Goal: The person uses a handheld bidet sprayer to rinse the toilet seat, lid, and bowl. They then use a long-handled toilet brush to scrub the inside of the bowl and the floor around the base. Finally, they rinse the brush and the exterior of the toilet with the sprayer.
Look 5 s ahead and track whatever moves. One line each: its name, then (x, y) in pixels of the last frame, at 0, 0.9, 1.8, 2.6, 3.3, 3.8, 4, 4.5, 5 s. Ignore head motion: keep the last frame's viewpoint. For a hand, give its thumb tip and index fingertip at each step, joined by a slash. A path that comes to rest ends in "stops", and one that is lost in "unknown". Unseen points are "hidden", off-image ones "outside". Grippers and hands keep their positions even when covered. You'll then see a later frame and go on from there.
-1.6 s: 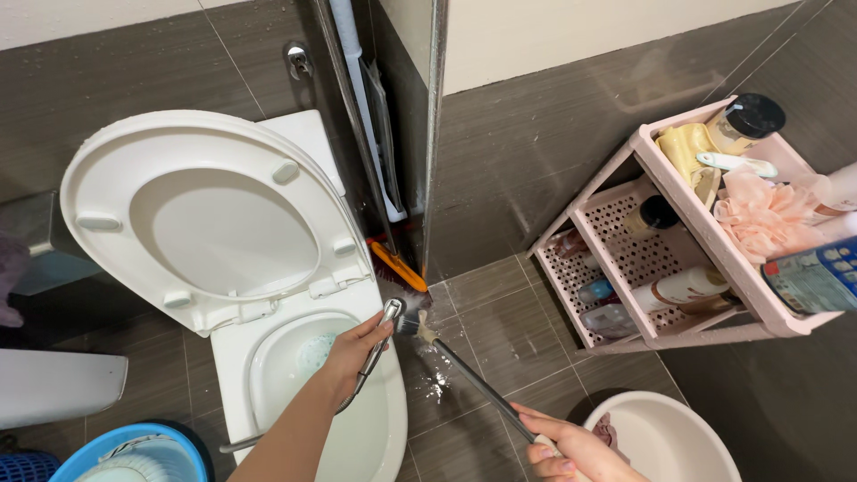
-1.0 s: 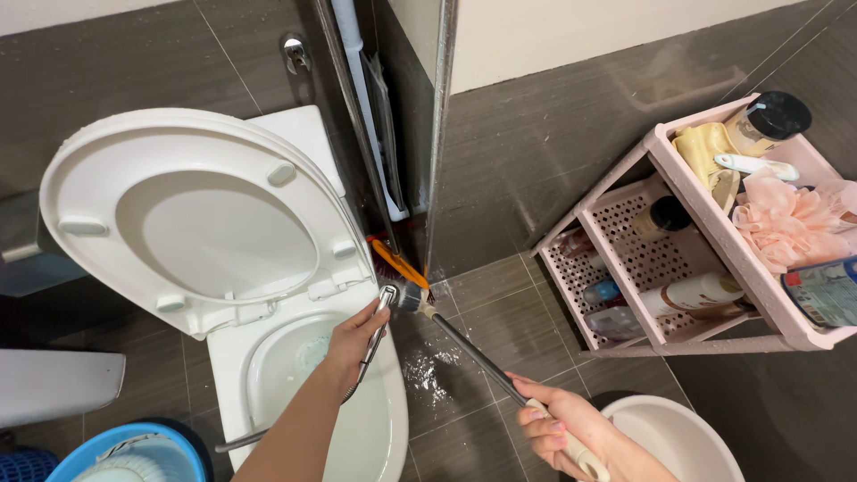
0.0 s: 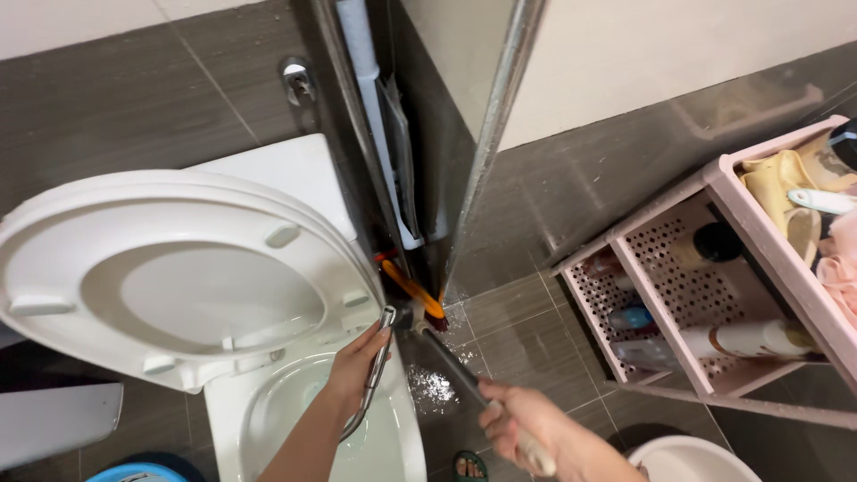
chrome handheld bidet sprayer: (380, 348) (382, 379) (381, 356) (389, 327) (354, 273) (348, 265) (359, 284) (361, 320) (347, 338)
long-handled beige toilet brush: (469, 379) (468, 433) (481, 457) (453, 366) (400, 339) (410, 336) (398, 331) (402, 376) (476, 427)
left hand: (386, 332)/(385, 324) (391, 359)/(385, 370) (399, 340)/(388, 343) (400, 321)/(390, 312) (365, 271)/(351, 254) (361, 269)/(345, 253) (371, 277)/(358, 265) (374, 311)/(365, 302) (362, 321)/(354, 315)
right hand: (487, 390)/(482, 396) (480, 459)/(475, 436) (488, 464)/(484, 467) (460, 388)/(451, 387) (412, 394)/(404, 373) (415, 384)/(416, 367) (415, 389)/(416, 369) (419, 452)/(423, 421) outside/(505, 456)

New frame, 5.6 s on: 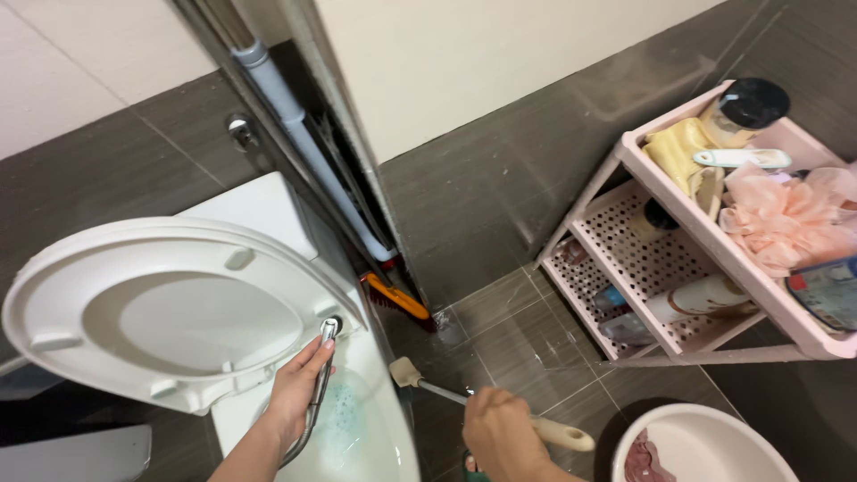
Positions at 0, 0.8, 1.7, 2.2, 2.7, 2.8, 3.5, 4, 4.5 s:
chrome handheld bidet sprayer: (324, 356) (325, 361) (319, 363) (300, 371) (344, 385) (350, 391) (347, 425) (345, 452) (349, 454)
long-handled beige toilet brush: (466, 402) (436, 419) (353, 479) (395, 456) (425, 457) (426, 464) outside outside outside
left hand: (331, 342)/(327, 340) (331, 348)/(328, 345) (325, 347)/(326, 342) (307, 356)/(311, 349) (353, 374)/(352, 364) (363, 377)/(362, 366) (357, 417)/(359, 405) (357, 438)/(358, 424) (357, 442)/(358, 427)
right hand: (493, 427)/(500, 411) (466, 462)/(468, 450) outside outside outside outside outside outside outside

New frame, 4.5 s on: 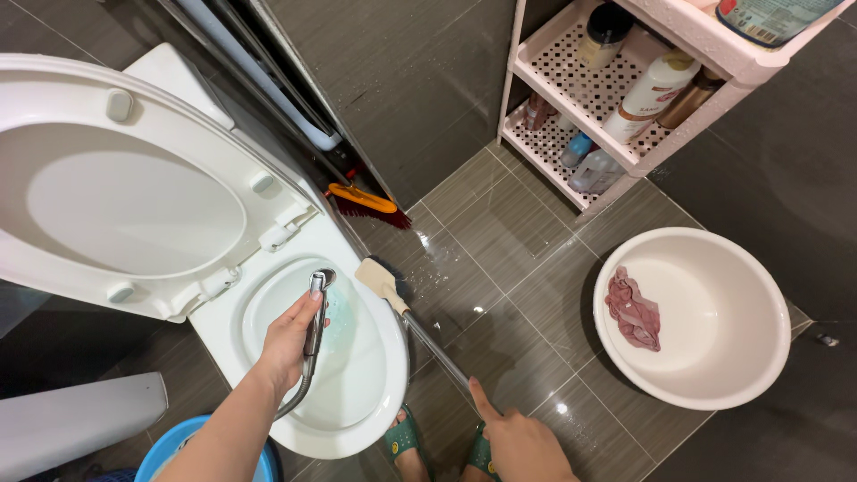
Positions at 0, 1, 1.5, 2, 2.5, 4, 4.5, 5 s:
chrome handheld bidet sprayer: (316, 312) (326, 296) (326, 287) (336, 302) (363, 303) (347, 260) (347, 264) (348, 267)
long-handled beige toilet brush: (439, 353) (394, 361) (387, 350) (446, 340) (463, 354) (413, 300) (444, 324) (469, 321)
left hand: (319, 295)/(323, 291) (355, 283)/(344, 287) (356, 282)/(347, 289) (347, 278)/(341, 295) (367, 274)/(378, 303) (368, 245)/(359, 261) stops
right hand: (489, 436)/(476, 380) (434, 442)/(436, 403) (428, 415)/(412, 414) (459, 362)/(453, 352) (475, 371)/(470, 377) (429, 315)/(422, 317) (452, 330)/(448, 331) (472, 329)/(464, 314)

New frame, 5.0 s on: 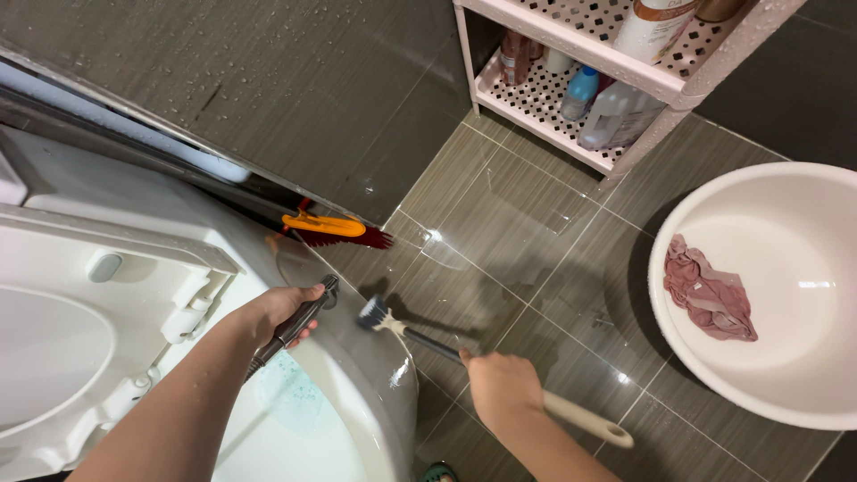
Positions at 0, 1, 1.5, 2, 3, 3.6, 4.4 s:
chrome handheld bidet sprayer: (299, 321) (293, 307) (287, 304) (277, 295) (291, 279) (296, 290) (316, 395)
long-handled beige toilet brush: (475, 363) (454, 335) (460, 344) (434, 329) (406, 288) (401, 297) (490, 454)
left hand: (320, 287)/(317, 311) (311, 277)/(311, 304) (302, 270)/(303, 295) (291, 260)/(293, 282) (300, 250)/(304, 273) (305, 258)/(310, 284) (332, 360)/(336, 384)
right hand: (480, 375)/(468, 352) (465, 355)/(449, 320) (457, 364)/(454, 361) (430, 349)/(430, 345) (417, 312)/(402, 284) (417, 327)/(401, 296) outside/(507, 452)

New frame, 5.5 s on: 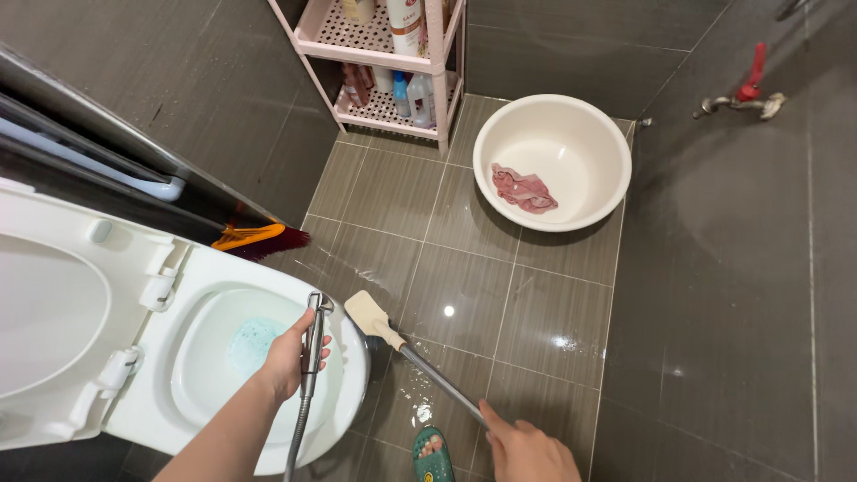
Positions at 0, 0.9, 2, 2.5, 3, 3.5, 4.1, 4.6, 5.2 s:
chrome handheld bidet sprayer: (313, 341) (227, 432) outside outside outside outside (279, 475) outside outside
long-handled beige toilet brush: (449, 387) (446, 455) (328, 389) (381, 393) (423, 412) (485, 419) outside outside outside
white toilet seat and lid: (56, 311) (56, 311) outside (41, 323) (191, 362) (237, 364) stops
left hand: (310, 312)/(324, 326) (208, 410)/(239, 402) outside outside outside outside/(287, 464) outside/(278, 475) outside outside
right hand: (495, 441)/(485, 406) (477, 481)/(475, 439) (347, 443)/(364, 419) (392, 461)/(410, 440) outside/(462, 464) outside/(505, 477) outside outside outside/(358, 458)

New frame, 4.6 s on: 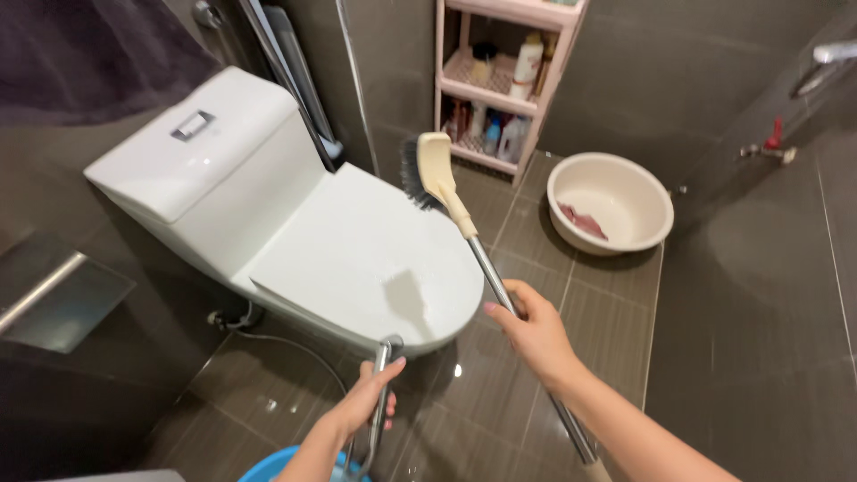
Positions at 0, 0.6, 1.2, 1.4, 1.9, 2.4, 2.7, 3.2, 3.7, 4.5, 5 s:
chrome handheld bidet sprayer: (383, 372) (393, 362) (382, 366) (375, 366) (352, 363) (342, 364) (345, 367) (329, 377) (321, 380) (323, 373) (334, 375)
long-handled beige toilet brush: (505, 299) (514, 321) (490, 358) (485, 364) (515, 391) (514, 380) (486, 384) (480, 387) (466, 379) (434, 360) (459, 366)
left hand: (401, 361)/(388, 374) (394, 343)/(406, 353) (383, 353)/(395, 359) (374, 353)/(388, 358) (347, 349)/(364, 352) (333, 352)/(353, 353) (338, 352)/(357, 354) (320, 363)/(341, 364) (310, 367)/(333, 365) (309, 360)/(329, 357) (320, 360)/(339, 359)
right hand: (487, 303)/(487, 288) (494, 315)/(497, 296) (457, 345)/(459, 330) (456, 350)/(458, 330) (461, 370)/(432, 346) (464, 369)/(426, 352) (430, 373)/(395, 353) (433, 373)/(399, 355) (415, 368)/(382, 350) (386, 349)/(354, 329) (427, 356)/(394, 336)

